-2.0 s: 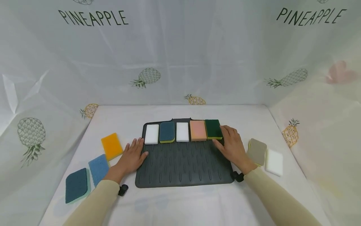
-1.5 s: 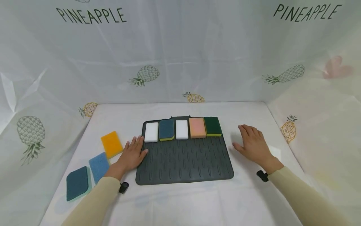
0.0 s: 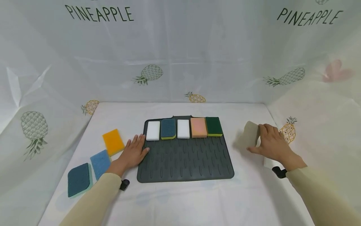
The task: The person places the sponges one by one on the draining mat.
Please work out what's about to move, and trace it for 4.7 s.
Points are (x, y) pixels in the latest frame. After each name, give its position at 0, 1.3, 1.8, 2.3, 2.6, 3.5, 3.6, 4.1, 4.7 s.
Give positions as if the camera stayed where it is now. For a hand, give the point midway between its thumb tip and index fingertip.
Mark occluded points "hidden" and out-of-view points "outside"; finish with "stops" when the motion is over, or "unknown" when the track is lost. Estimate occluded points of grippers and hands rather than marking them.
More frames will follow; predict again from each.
gray wavy sponge: (253, 136) (152, 160) stops
white sponge: (270, 162) (270, 162) (270, 162) (270, 162) (270, 162) (272, 159) (272, 159) (272, 160) (247, 144)
right hand: (258, 139) (155, 162) (151, 161) (165, 157) (207, 146) (280, 157) (280, 157) (278, 162) (253, 147)

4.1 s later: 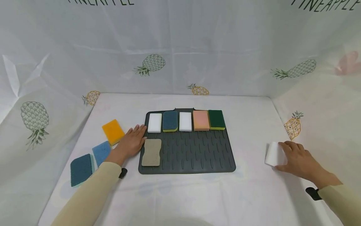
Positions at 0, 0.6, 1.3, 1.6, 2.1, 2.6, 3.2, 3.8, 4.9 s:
white sponge: (275, 154) (251, 138) (176, 150) (171, 152) stops
orange sponge: (113, 132) (113, 132) (113, 132) (113, 132) (113, 132) (113, 132) (113, 132) (114, 132) (131, 122)
right hand: (282, 157) (257, 141) (179, 150) (174, 154) (173, 152) (229, 133) (229, 136) unknown

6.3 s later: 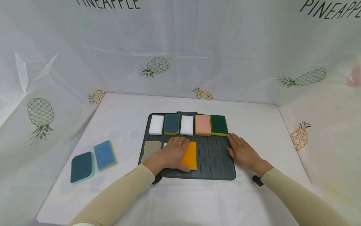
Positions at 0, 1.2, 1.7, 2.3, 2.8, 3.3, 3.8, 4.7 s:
light blue sponge: (105, 155) (105, 155) (105, 155) (105, 154) (104, 155) (107, 157) (126, 134) (185, 135)
left hand: (191, 157) (177, 145) (128, 148) (98, 156) (98, 158) (102, 161) (122, 137) (185, 137)

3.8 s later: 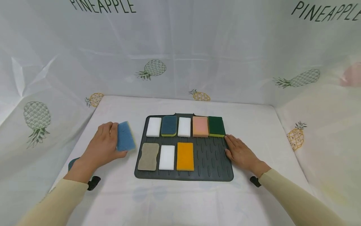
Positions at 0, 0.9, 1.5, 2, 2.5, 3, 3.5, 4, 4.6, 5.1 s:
light blue sponge: (124, 137) (182, 137) (205, 150) (203, 157) (203, 157) (200, 154) stops
dark blue and mint sponge: (73, 164) (73, 164) (73, 164) (73, 164) (73, 164) (73, 164) (73, 164) (73, 164) (79, 161) (83, 160)
left hand: (119, 139) (182, 138) (207, 151) (205, 158) (205, 158) (204, 152) (155, 151) (85, 163) (78, 169) (82, 170)

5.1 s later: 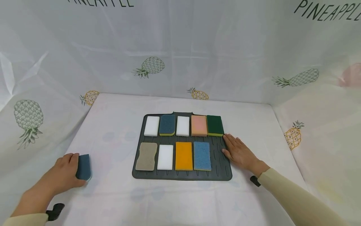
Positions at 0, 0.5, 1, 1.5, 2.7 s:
dark blue and mint sponge: (81, 168) (99, 145) (124, 137) (151, 134) (222, 155)
left hand: (78, 171) (95, 147) (122, 139) (151, 136) (226, 156)

